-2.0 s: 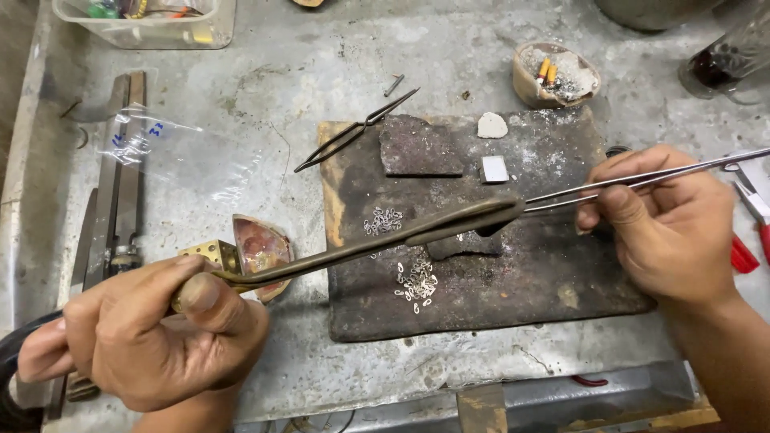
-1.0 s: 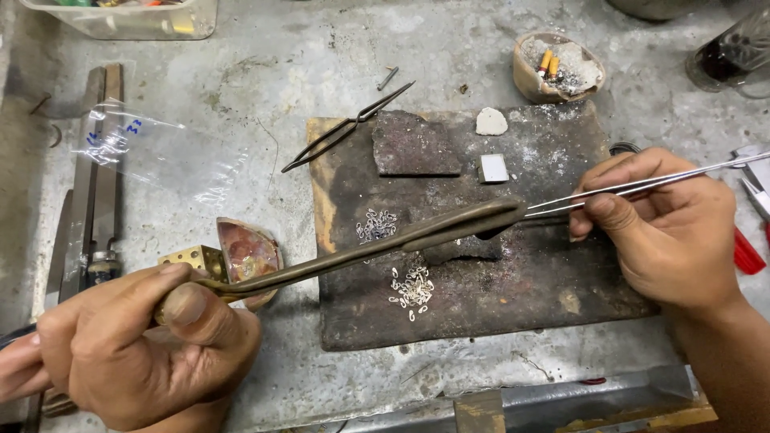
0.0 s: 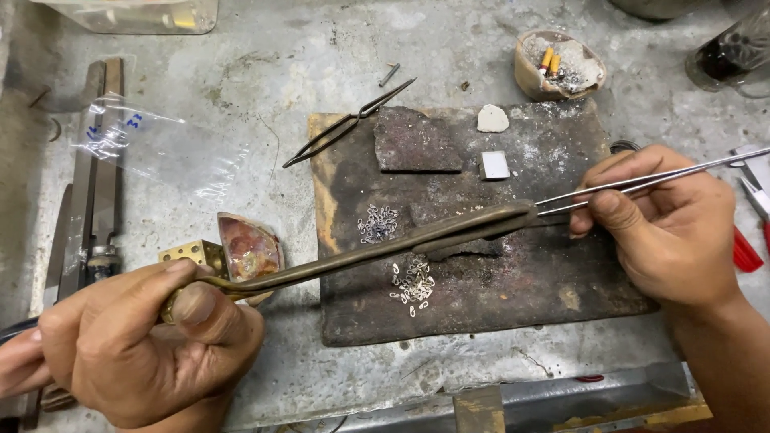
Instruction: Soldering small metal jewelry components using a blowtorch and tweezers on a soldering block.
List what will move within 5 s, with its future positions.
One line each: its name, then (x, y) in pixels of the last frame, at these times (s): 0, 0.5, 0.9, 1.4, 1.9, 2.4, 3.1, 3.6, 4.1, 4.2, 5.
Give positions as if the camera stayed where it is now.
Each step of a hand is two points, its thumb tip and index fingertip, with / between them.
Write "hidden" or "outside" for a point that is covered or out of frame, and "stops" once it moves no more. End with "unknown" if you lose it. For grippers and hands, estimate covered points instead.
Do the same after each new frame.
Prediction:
long steel tweezers: (638, 185) (636, 188) (637, 193) (628, 199) stops
left hand: (184, 279)/(183, 264) (193, 281)/(187, 274) (200, 283)/(186, 271) (202, 287)/(187, 271) (201, 284)/(186, 269) (185, 301)/(173, 281) (184, 293)/(179, 273) (190, 279)/(186, 268) (198, 288)/(185, 269) stops
right hand: (594, 199)/(600, 190) (588, 203)/(602, 193) (589, 210)/(597, 199) (579, 216)/(589, 210) (587, 210)/(598, 201) (593, 203)/(604, 194) (582, 210)/(593, 197) (583, 206)/(594, 196) (579, 212)/(590, 205) stops

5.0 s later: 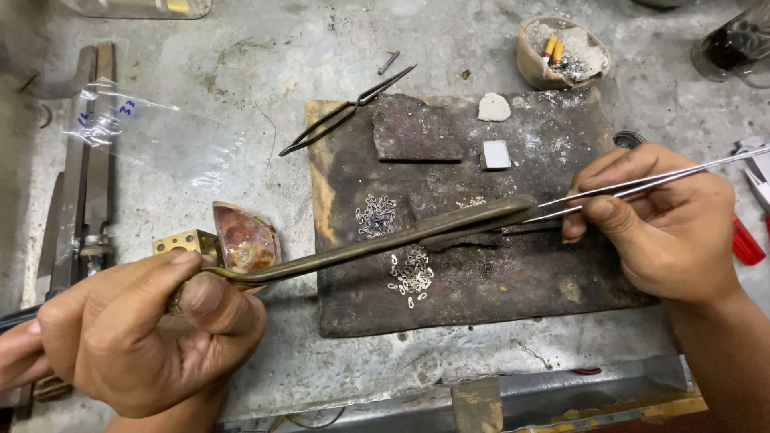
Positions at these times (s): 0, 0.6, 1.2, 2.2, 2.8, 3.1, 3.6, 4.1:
long steel tweezers: (635, 185) (637, 186) (636, 185) (638, 190) (639, 296) (642, 304) (641, 298) (657, 281)
left hand: (190, 273)/(180, 255) (192, 271)/(181, 255) (196, 272)/(182, 256) (174, 265)/(173, 261) (193, 269)/(177, 257) (200, 267)/(187, 254) (202, 270)/(193, 254) (204, 272)/(191, 257)
right hand: (586, 204)/(594, 196) (585, 204)/(595, 193) (585, 204)/(594, 193) (589, 208)/(599, 196) (592, 297)/(591, 257) (582, 299)/(587, 263) (579, 296)/(571, 258) (622, 274)/(622, 251)

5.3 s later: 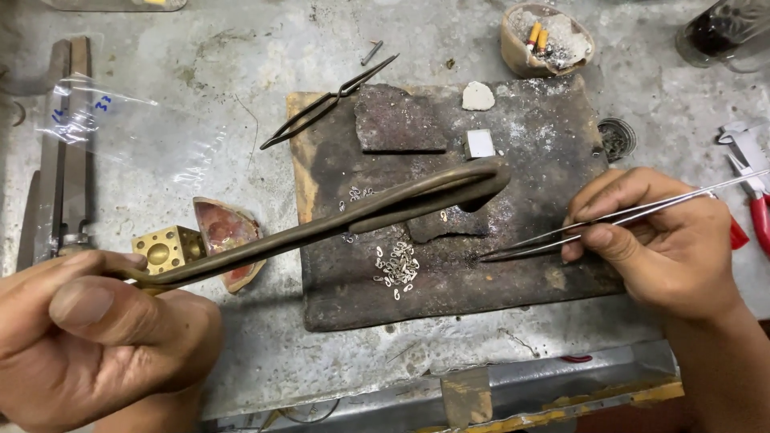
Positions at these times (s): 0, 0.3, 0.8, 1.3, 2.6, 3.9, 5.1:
brass blowtorch: (259, 249) (258, 247) (297, 266) (304, 265) (302, 271) (257, 249) (277, 262)
long steel tweezers: (626, 215) (625, 215) (625, 191) (625, 171) (611, 175) (634, 107) (596, 136)
left hand: (61, 292)/(84, 266) (69, 283)/(105, 271) (185, 264)/(179, 252) (199, 279)/(178, 258) (194, 288)/(172, 263) (69, 286)/(83, 267) (136, 280)/(144, 263)
right hand: (584, 229)/(588, 219) (585, 230)/(588, 220) (588, 206)/(602, 197) (598, 163)/(604, 180) (578, 169)/(587, 188) (583, 105)/(597, 114) (561, 145)/(554, 159)

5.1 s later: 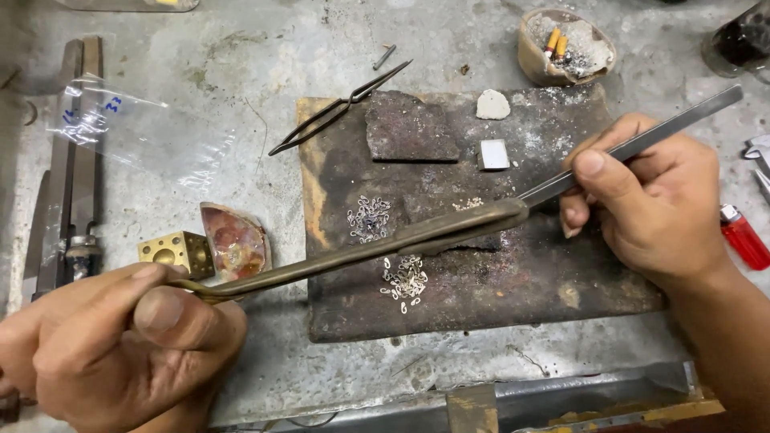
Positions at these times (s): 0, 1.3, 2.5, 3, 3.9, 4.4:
brass blowtorch: (284, 274) (294, 277) (297, 276) (294, 277) (259, 261) (252, 257)
long steel tweezers: (620, 153) (609, 154) (608, 155) (607, 155) (621, 170) (659, 154)
left hand: (141, 293)/(150, 273) (159, 296)/(155, 271) (185, 290)/(164, 269) (172, 292)/(153, 268) (103, 277)/(123, 258) (91, 265)/(154, 307)
right hand: (582, 162)/(573, 174) (564, 160)/(567, 176) (564, 164)/(567, 178) (566, 162)/(569, 175) (588, 175)/(595, 177) (643, 142)/(652, 161)

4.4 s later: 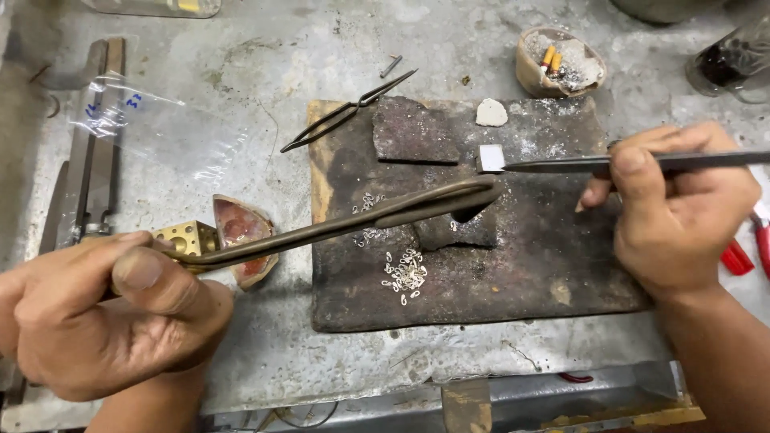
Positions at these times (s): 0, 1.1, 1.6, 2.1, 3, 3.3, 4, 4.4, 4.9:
brass blowtorch: (265, 245) (268, 249) (277, 249) (281, 254) (282, 249) (285, 254) (283, 257) (278, 249) (283, 258)
long steel tweezers: (644, 162) (642, 154) (518, 325) (513, 323) (508, 320) stops
left hand: (121, 242)/(170, 288) (130, 237)/(159, 304) (147, 249)/(151, 243) (148, 259)/(152, 248) (150, 254)/(154, 240) (153, 259)/(154, 246) (153, 256)/(146, 245) (145, 252)/(149, 240) (147, 263)/(147, 248)
right hand: (629, 151)/(638, 168) (609, 145)/(623, 161) (549, 374)/(533, 319) (523, 353)/(524, 317) (501, 338)/(520, 339) (503, 336)/(520, 341) (505, 337)/(520, 340) (500, 334)/(524, 344) (498, 329)/(522, 342)

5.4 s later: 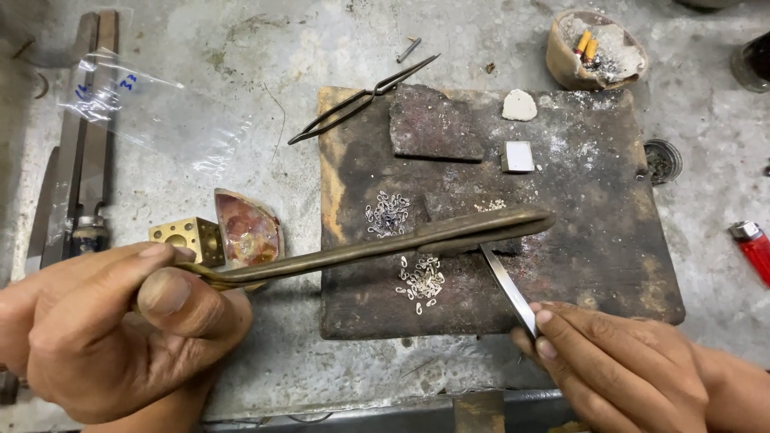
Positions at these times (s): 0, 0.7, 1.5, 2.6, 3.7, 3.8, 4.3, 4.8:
brass blowtorch: (297, 263) (298, 263) (299, 263) (297, 262) (302, 262) (301, 263) (303, 262) (275, 232)
left hand: (146, 273)/(147, 254) (150, 274)/(150, 256) (155, 269)/(153, 253) (154, 263)/(151, 251) (162, 258)/(158, 252) (158, 260)/(158, 253) (162, 260)/(160, 250) (75, 274)/(107, 248)
right hand: (527, 340)/(549, 354) (530, 341)/(550, 348) (543, 353)/(549, 341) (524, 346)/(552, 358) (530, 359)/(546, 349) (529, 347)/(549, 353) (545, 352)/(549, 338) (542, 354)/(552, 347)

